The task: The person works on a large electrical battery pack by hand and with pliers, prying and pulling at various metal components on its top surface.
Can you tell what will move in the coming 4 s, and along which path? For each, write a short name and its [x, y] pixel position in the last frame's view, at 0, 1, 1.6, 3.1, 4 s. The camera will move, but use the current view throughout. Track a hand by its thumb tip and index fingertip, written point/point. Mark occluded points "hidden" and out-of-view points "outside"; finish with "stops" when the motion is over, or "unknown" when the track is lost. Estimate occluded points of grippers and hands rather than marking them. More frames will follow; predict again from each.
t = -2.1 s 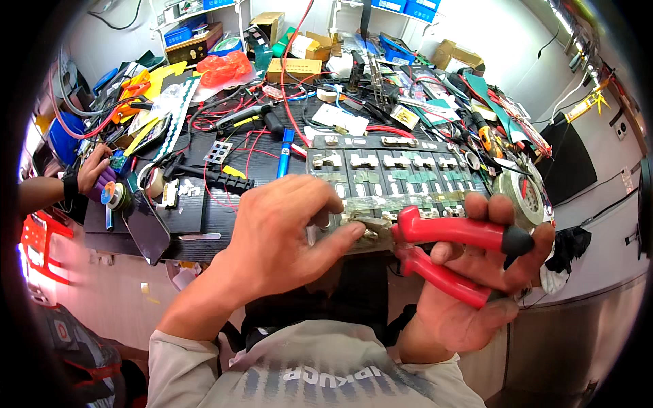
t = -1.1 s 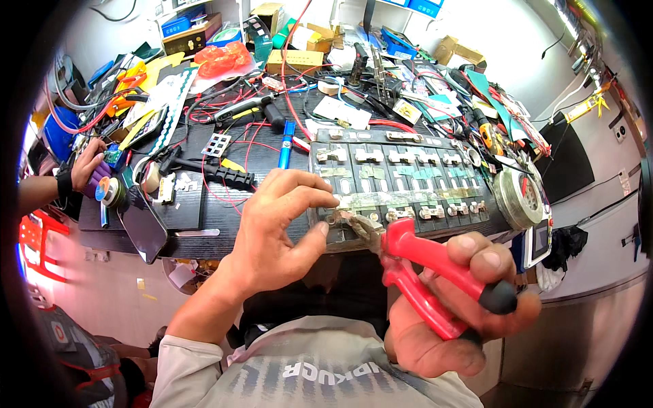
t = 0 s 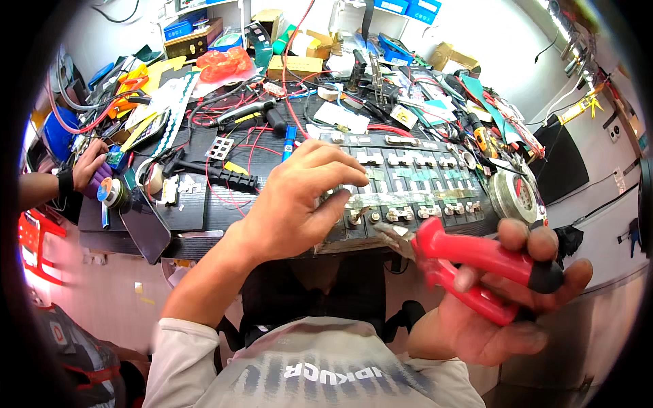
red-handled pliers: [454, 260] [301, 239] [344, 268] [393, 274] [413, 271]
left hand: [335, 197]/[357, 185] [308, 224]/[316, 204] [311, 251]/[321, 246] [375, 290]/[384, 272] [366, 258]/[360, 203]
right hand: [526, 364]/[589, 263] [331, 385]/[329, 310] [312, 389]/[309, 361] [427, 282]/[375, 301] [418, 307]/[406, 275]

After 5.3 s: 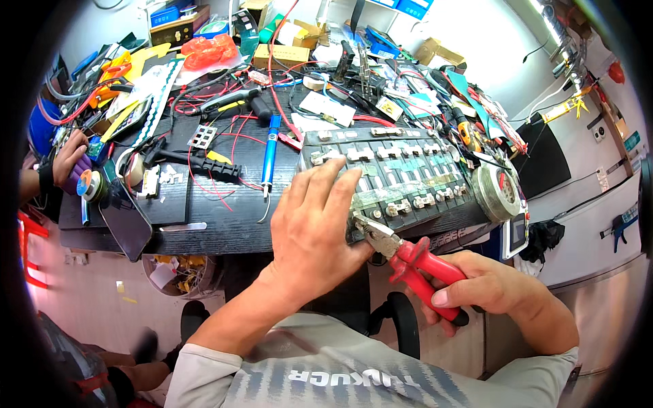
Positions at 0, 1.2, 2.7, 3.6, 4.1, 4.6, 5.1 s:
red-handled pliers: [412, 263] [410, 264] [418, 257] [439, 254] [434, 241] [423, 233] [429, 253]
large gray battery pack: [390, 182] [386, 181] [382, 183] [396, 179] [387, 188] [374, 180] [369, 184]
left hand: [360, 233]/[357, 172] [360, 234]/[345, 160] [364, 231]/[357, 174] [350, 223]/[350, 212] [315, 218]/[325, 191] [349, 252]/[311, 196] [347, 251]/[300, 185]
right hand: [434, 300]/[418, 301] [430, 300]/[422, 301] [447, 289]/[429, 286] [467, 282]/[456, 232] [467, 269]/[464, 214] [466, 263]/[454, 207] [441, 295]/[452, 229]

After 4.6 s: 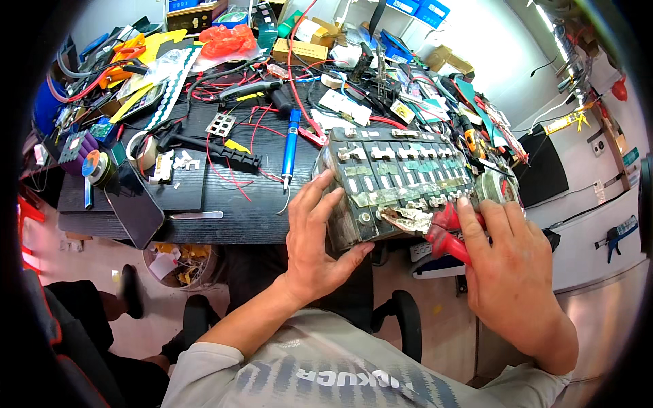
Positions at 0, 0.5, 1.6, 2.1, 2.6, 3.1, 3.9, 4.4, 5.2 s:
red-handled pliers: [441, 230] [444, 249] [428, 245] [423, 249] [426, 229] [435, 220] [590, 262] [355, 295] [348, 297]
small metal tab: hidden hidden [376, 199] [376, 199] [376, 199] [356, 192] [579, 213] [308, 291] hidden
left hand: [367, 246]/[338, 190] [364, 246]/[327, 178] [356, 235]/[335, 178] [381, 230]/[364, 163] [369, 221]/[341, 143] [373, 228]/[343, 148] [354, 234]/[340, 188] [306, 299]/[308, 284] [197, 259]/[195, 253]
right hand: [478, 259]/[471, 207] [454, 288]/[466, 227] [441, 282]/[457, 225] [437, 285]/[452, 237] [451, 237]/[452, 207] [459, 221]/[455, 192] [587, 270]/[605, 237] [382, 310]/[369, 278] [368, 313]/[342, 282]

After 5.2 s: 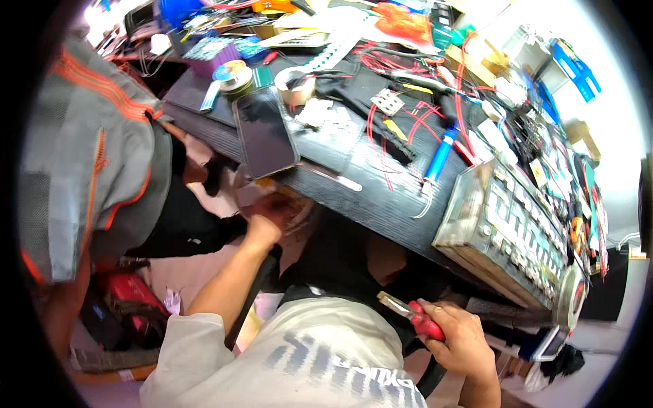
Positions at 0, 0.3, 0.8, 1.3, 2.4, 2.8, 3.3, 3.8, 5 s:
red-handled pliers: [418, 318] [432, 335] [428, 315] [484, 324] [553, 294] [553, 291] [549, 298] [548, 303] [571, 232]
left hand: [292, 209]/[293, 203] [259, 188]/[254, 190] [386, 316]/[409, 296] [460, 333]/[483, 281] [471, 257]/[493, 215] [473, 261]/[492, 207] [470, 259]/[482, 195] stops
right hand: [425, 341]/[422, 302] [436, 358]/[435, 320] [422, 344]/[431, 306] [526, 371]/[542, 301] [584, 322]/[607, 291] [580, 331]/[610, 287] [540, 362]/[602, 311] [544, 345]/[588, 346] [600, 181]/[587, 161]

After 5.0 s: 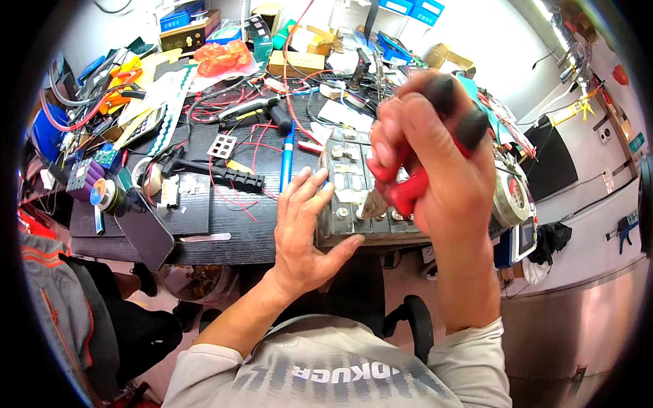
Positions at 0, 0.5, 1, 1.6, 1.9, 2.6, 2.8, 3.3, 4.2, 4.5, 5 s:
red-handled pliers: [408, 173] [379, 95] [461, 168] [430, 184] [419, 194] [413, 221] [418, 215] [413, 202] [414, 183] [399, 178] [421, 198]
left hand: [354, 236]/[331, 185] [354, 235]/[332, 185] [355, 237]/[331, 185] [363, 234]/[342, 182] [370, 228]/[354, 182] [368, 231]/[357, 187] [370, 228]/[358, 186] [374, 226]/[358, 187] [374, 224]/[357, 190] [373, 223]/[356, 188] [375, 230]/[355, 195]
right hand: [411, 103]/[394, 92] outside/[301, 23] [535, 114]/[492, 76] [468, 161]/[473, 84] [443, 198]/[463, 96] [446, 260]/[454, 180] [477, 228]/[477, 166] [422, 175]/[446, 134] [430, 164]/[427, 87] [394, 158]/[403, 88] [374, 195]/[402, 150]

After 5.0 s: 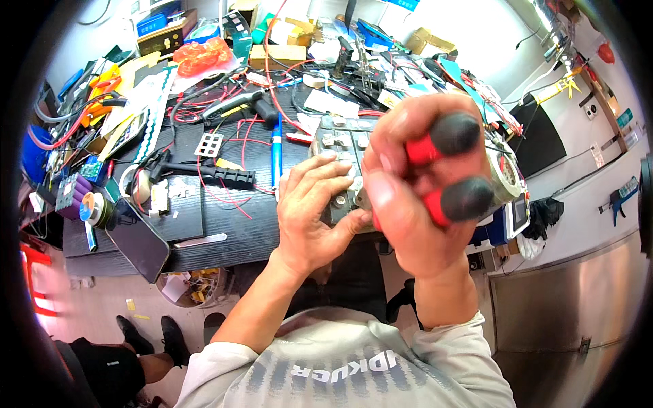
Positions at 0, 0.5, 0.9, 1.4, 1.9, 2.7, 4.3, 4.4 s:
red-handled pliers: [423, 178] [616, 243] [493, 262] [470, 254] [442, 239] [396, 149] [482, 200] [483, 193]
small metal strip scrap: hidden [553, 169] [399, 274] [388, 273] [362, 278] hidden hidden hidden
left hand: [373, 216]/[350, 182] [374, 218]/[351, 179] [364, 274]/[374, 249] [372, 278]/[374, 272] [352, 279]/[356, 270] [218, 283]/[218, 280] [181, 273]/[179, 269] [179, 276]/[176, 275]

